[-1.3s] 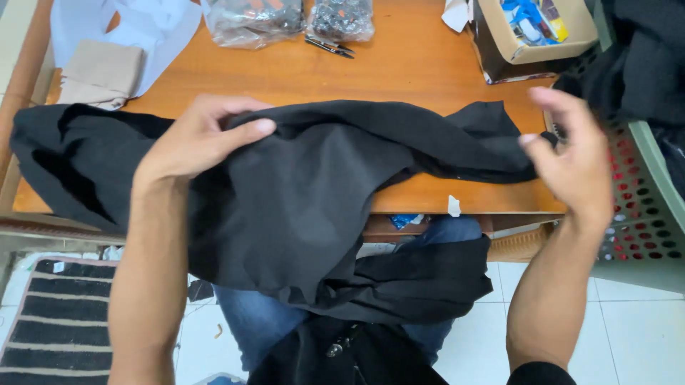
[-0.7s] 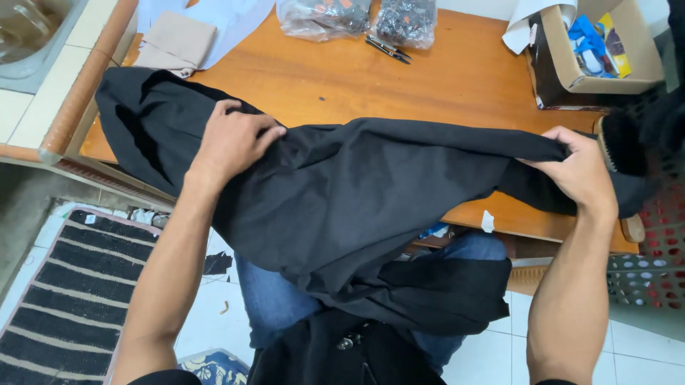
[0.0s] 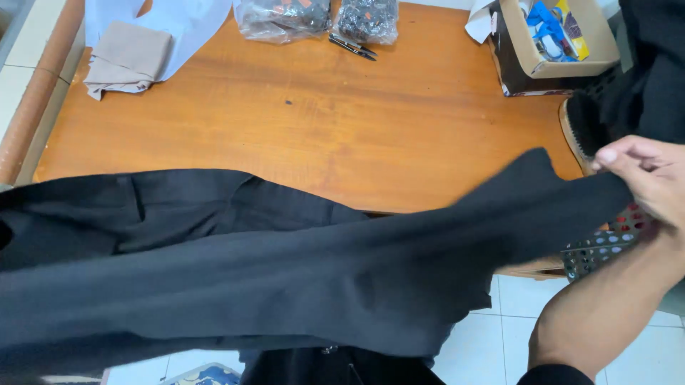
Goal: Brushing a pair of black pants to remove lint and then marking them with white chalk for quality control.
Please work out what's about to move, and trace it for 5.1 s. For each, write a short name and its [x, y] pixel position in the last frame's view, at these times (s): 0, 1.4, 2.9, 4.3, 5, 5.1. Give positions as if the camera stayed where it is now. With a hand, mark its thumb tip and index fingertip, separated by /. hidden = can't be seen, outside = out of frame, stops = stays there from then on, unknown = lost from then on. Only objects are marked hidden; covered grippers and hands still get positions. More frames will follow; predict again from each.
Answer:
black pants: [300, 278] [295, 179] [296, 183] [317, 184] [336, 190] [332, 190]
wooden clothes brush: [579, 130] [579, 130] [505, 190] [573, 142] [578, 144] [578, 144]
left hand: [65, 132]/[60, 139] [371, 183]/[378, 169] [374, 149]/[403, 141] [498, 176]/[490, 176] [390, 149]/[396, 138] [382, 150]/[392, 136]
right hand: [591, 152]/[589, 165] [506, 144]/[505, 143] [517, 231]/[524, 213] [574, 172]/[585, 165] [536, 194]/[536, 189] [540, 191]/[540, 189]

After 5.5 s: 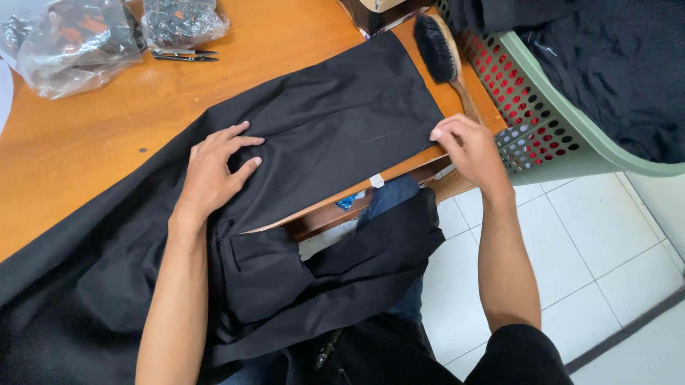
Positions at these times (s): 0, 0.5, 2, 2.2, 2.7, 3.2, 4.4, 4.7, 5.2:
black pants: [225, 225] [216, 232] [207, 235] [209, 235] [210, 239] [172, 251] [211, 239] [215, 238] [216, 223]
left hand: [256, 162]/[262, 144] [255, 163]/[261, 145] [256, 162]/[260, 145] [256, 162]/[259, 146] [268, 167]/[258, 144] [271, 177]/[257, 147] [271, 176]/[256, 147] [271, 175]/[258, 145] [335, 157]/[341, 142]
right hand: [434, 133]/[432, 140] [442, 133]/[441, 154] [377, 151]/[373, 144] [382, 158]/[381, 153] [379, 160]/[379, 157] [290, 207]/[288, 206] [363, 154]/[361, 146] [375, 143]/[375, 143] [378, 153]/[374, 147]

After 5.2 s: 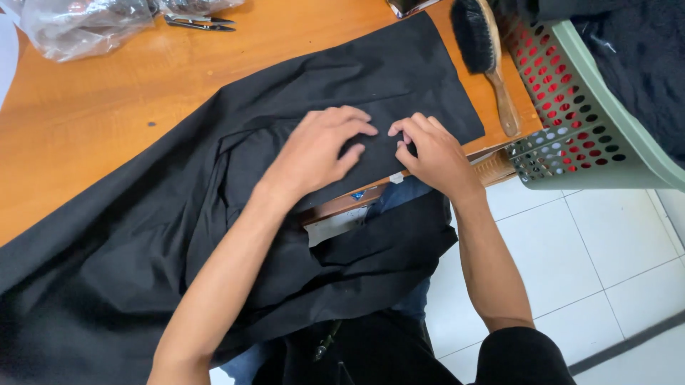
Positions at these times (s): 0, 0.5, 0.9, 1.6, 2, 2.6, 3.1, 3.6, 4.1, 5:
black pants: [225, 209] [227, 196] [222, 198] [217, 217] [215, 221] [231, 211] [258, 200] [267, 197] [256, 199] [247, 202]
wooden clothes brush: [483, 55] [483, 55] [483, 55] [427, 83] [497, 119] [456, 48] [430, 37] [441, 37] stops
left hand: [355, 148]/[362, 132] [378, 168]/[378, 120] [376, 169]/[376, 121] [372, 167]/[360, 101] [369, 167]/[357, 96] [375, 164]/[400, 129] [420, 122]/[418, 128] [407, 110]/[403, 118] [401, 128]/[400, 130] [390, 125]/[389, 132]
right hand: [401, 146]/[397, 139] [401, 146]/[391, 149] [405, 142]/[399, 145] [459, 139]/[455, 115] [508, 170]/[509, 147] [460, 92]/[459, 90] [442, 70]/[436, 81] [449, 66]/[441, 77] stops

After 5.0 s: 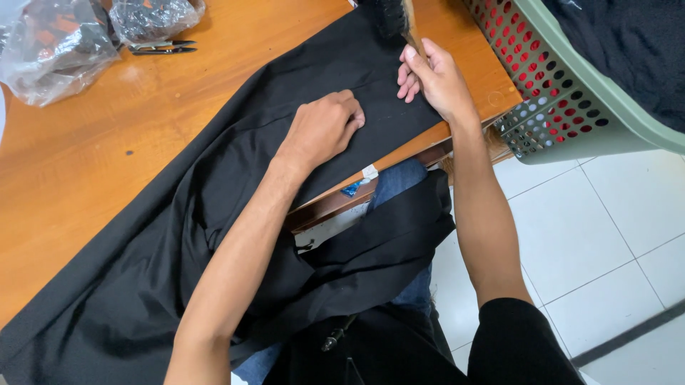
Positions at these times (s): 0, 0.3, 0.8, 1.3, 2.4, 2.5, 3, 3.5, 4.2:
black pants: [219, 214] [226, 211] [216, 222] [217, 214] [234, 209] [237, 206] [237, 205] [236, 208] [209, 221]
left hand: [354, 119]/[355, 126] [338, 247]/[334, 252] [345, 136]/[349, 128] [330, 123]/[330, 131] [409, 113]/[413, 105] [416, 111]/[416, 107] [364, 119]/[360, 126] [398, 120]/[403, 119] [345, 167]/[344, 106]

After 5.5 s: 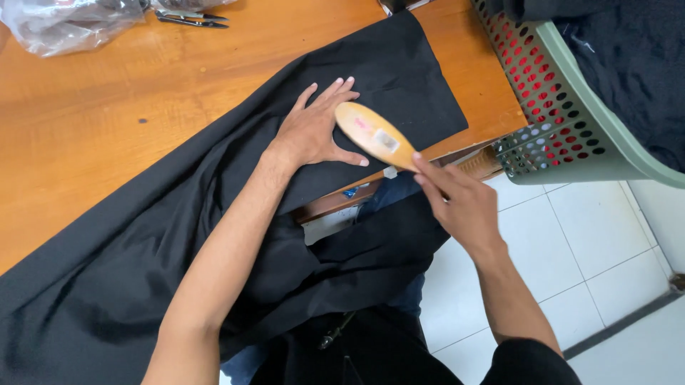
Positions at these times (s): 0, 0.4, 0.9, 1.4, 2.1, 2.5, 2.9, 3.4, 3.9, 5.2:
black pants: [219, 209] [218, 207] [216, 207] [184, 224] [184, 232] [184, 235] stops
wooden clothes brush: [383, 141] [434, 81] [495, 84] [434, 58] [436, 67] stops
left hand: [367, 166]/[356, 99] [367, 167]/[354, 94] [357, 169]/[344, 89] [325, 171]/[302, 90] stops
right hand: [425, 172]/[423, 152] [450, 130]/[461, 103] [510, 130]/[518, 114] [452, 97]/[457, 80] [340, 140]/[329, 137] [340, 145]/[332, 146] [340, 138]/[334, 139] [333, 131]/[332, 134] [322, 146]/[320, 147] [327, 134]/[326, 137]

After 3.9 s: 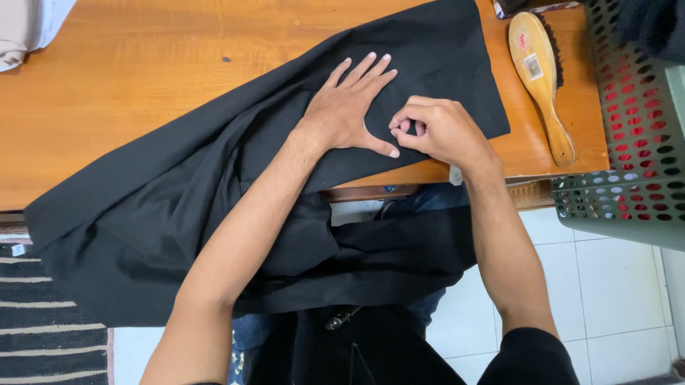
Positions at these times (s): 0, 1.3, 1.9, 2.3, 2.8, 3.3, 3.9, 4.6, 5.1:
left hand: [396, 161]/[395, 70] [396, 159]/[394, 71] [396, 160]/[394, 71] [397, 159]/[394, 72] [396, 159]/[394, 72] [396, 160]/[394, 71] [396, 160]/[394, 72] [396, 160]/[394, 71] [397, 157]/[413, 99]
right hand: [399, 133]/[396, 133] [408, 121]/[405, 124] [409, 127]/[407, 126] [407, 113]/[405, 118] [406, 114]/[402, 118] [402, 127]/[397, 129] [407, 135]/[404, 137] [421, 136]/[419, 139] [426, 125]/[419, 129]

